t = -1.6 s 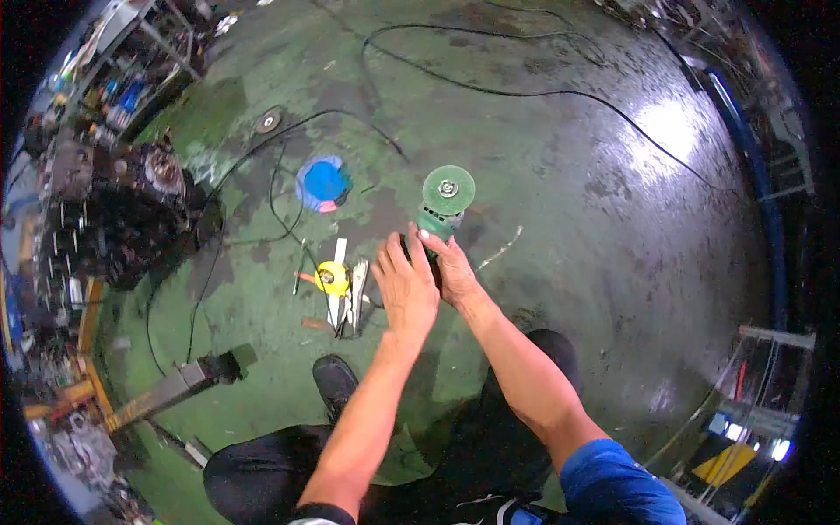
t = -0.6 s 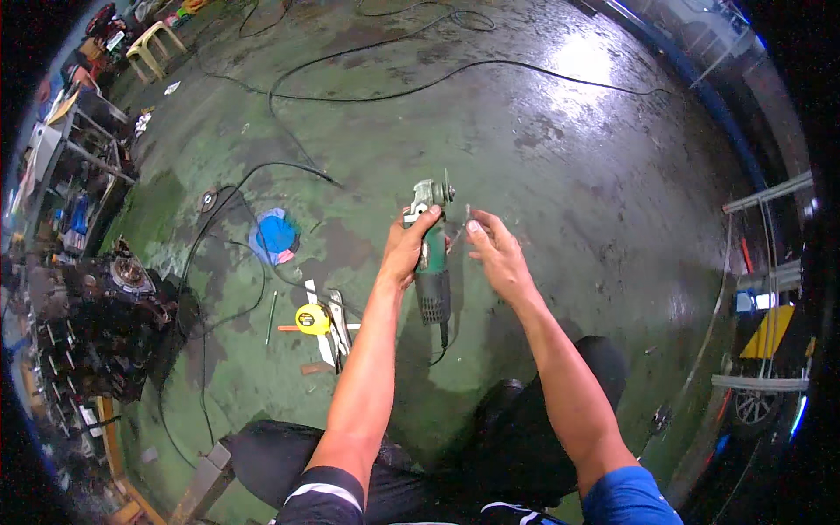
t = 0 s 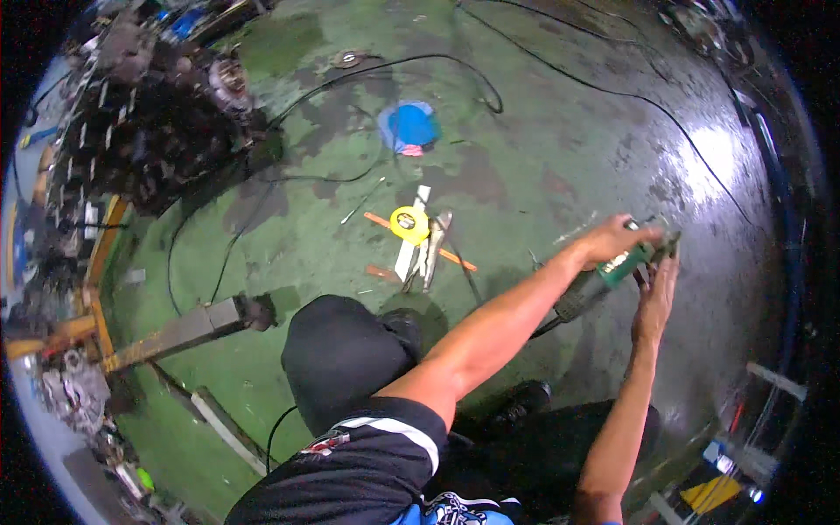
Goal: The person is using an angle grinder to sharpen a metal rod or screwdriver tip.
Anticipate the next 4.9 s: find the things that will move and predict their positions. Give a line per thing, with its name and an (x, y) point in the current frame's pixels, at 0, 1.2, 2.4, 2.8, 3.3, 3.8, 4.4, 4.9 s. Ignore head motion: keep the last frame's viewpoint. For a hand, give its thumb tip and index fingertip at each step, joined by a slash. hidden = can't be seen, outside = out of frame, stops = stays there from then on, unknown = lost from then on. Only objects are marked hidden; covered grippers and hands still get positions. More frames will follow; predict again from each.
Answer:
green and grey angle grinder: (613, 269) (612, 276) (627, 298) (617, 302) (602, 285) (612, 298) (535, 195) (513, 201)
left hand: (645, 224)/(633, 222) (647, 229)/(650, 247) (662, 242)/(651, 246) (655, 247)/(641, 246) (645, 245)/(642, 250) (644, 238)/(646, 256) (531, 135)/(562, 164) (502, 139)/(540, 163)
right hand: (667, 253)/(670, 234) (676, 253)/(672, 234) (677, 254)/(683, 243) (680, 264)/(673, 253) (674, 263)/(668, 251) (685, 273)/(678, 249) (566, 277)/(564, 269) (533, 266)/(543, 263)

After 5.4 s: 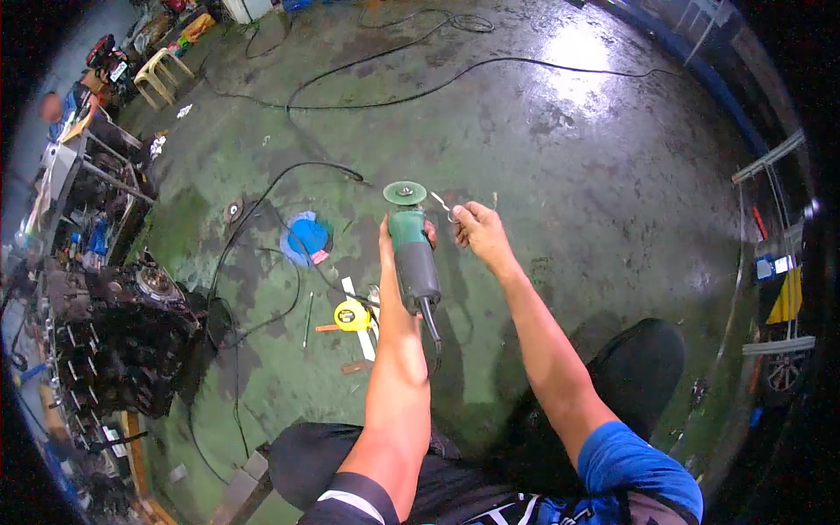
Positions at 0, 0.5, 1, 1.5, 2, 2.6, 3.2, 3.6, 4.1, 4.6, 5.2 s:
green and grey angle grinder: (411, 244) (420, 245) (432, 253) (437, 245) (444, 242) (425, 238) (423, 241) (429, 243) (474, 262) (486, 265) (482, 266)
thin metal rod with looped end: (445, 209) (458, 205) hidden hidden hidden (500, 284) (500, 284) (500, 284) (500, 284) hidden hidden
left hand: (386, 208)/(423, 214) (392, 202)/(435, 215) (395, 202)/(428, 213) (399, 204)/(427, 203) (409, 202)/(431, 199) (386, 201)/(425, 200) (384, 204)/(425, 201) (406, 192)/(435, 199) (462, 199)/(481, 208) (469, 206)/(488, 211) (465, 206)/(487, 212)
right hand: (462, 204)/(462, 216) (470, 204)/(468, 212) (491, 275)/(497, 278) (476, 238)/(470, 254) (448, 256)/(446, 260) (422, 276)/(449, 252) (420, 279)/(448, 254) (447, 228)/(470, 193) (498, 197)/(499, 176) (504, 187)/(496, 185) (499, 190)/(494, 183)

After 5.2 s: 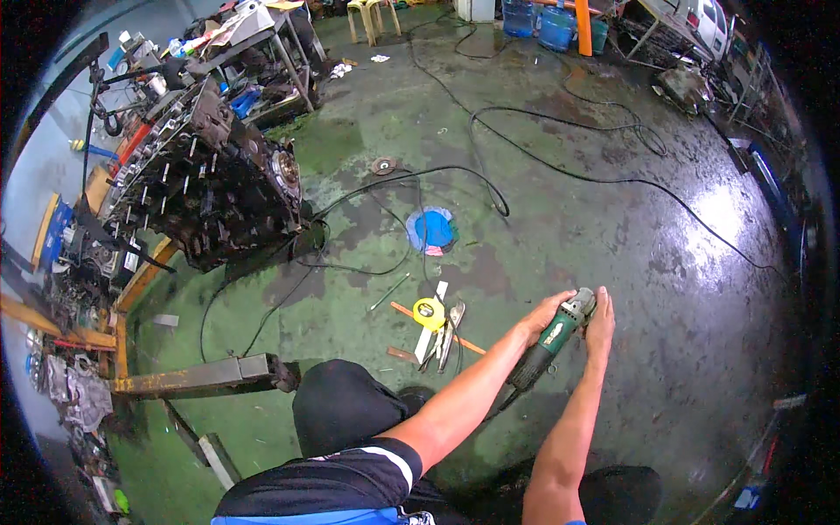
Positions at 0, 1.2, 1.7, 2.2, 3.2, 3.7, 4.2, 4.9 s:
green and grey angle grinder: (553, 340) (555, 329) (556, 305) (561, 303) (565, 307) (541, 297) (528, 284) (502, 267)
left hand: (572, 285)/(583, 301) (561, 274)/(574, 290) (545, 260)/(557, 276) (558, 283)/(562, 302) (531, 341)/(542, 309) (542, 286)/(542, 299) (538, 274)/(538, 290) (510, 250)/(515, 273)
right hand: (602, 289)/(600, 283) (594, 301)/(587, 295) (575, 310)/(542, 309) (569, 308)/(547, 309) (561, 302)/(556, 309) (524, 300)/(522, 300) (548, 328)/(546, 316) (545, 373)/(548, 371)

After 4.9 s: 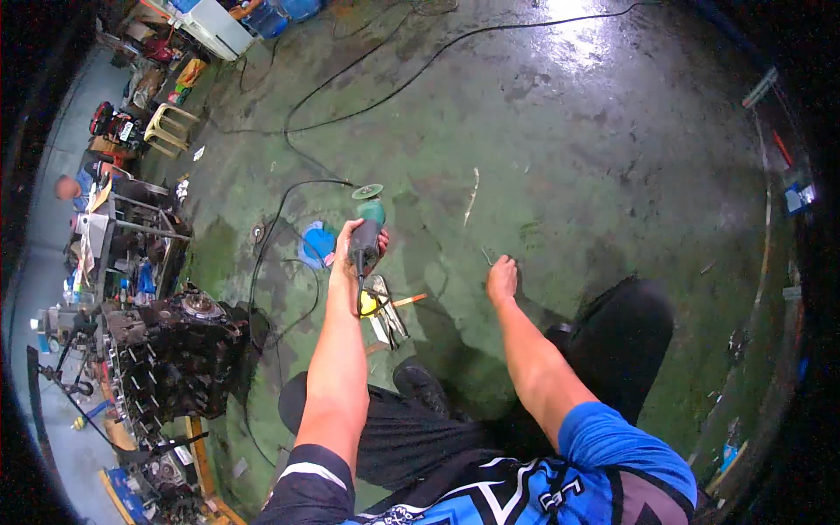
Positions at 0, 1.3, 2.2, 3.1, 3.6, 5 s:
green and grey angle grinder: (367, 230) (408, 233) stops
thin metal rod with looped end: (488, 259) (436, 207) stops
left hand: (360, 213)/(384, 223) (404, 230)/(417, 243) (404, 230)/(418, 244) unknown
right hand: (499, 262)/(502, 258) (442, 204)/(448, 201) stops

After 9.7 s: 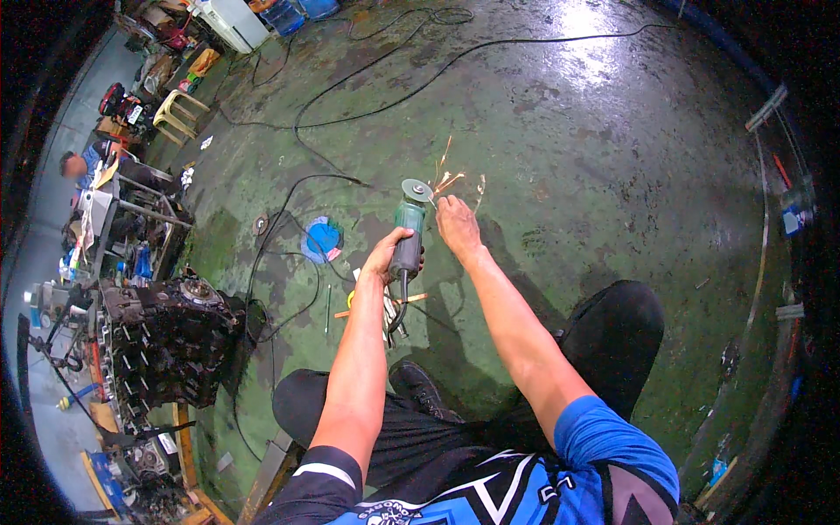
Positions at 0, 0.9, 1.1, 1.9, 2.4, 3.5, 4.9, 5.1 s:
thin metal rod with looped end: (434, 206) (464, 235) (468, 239) (483, 258) hidden (505, 250) (436, 209) (439, 210)
right hand: (439, 207)/(443, 204) (472, 233)/(473, 232) (492, 246)/(494, 242) (491, 262)/(495, 256) (490, 267)/(492, 259) (511, 252)/(520, 251) (442, 208)/(443, 211) (442, 208)/(443, 211)

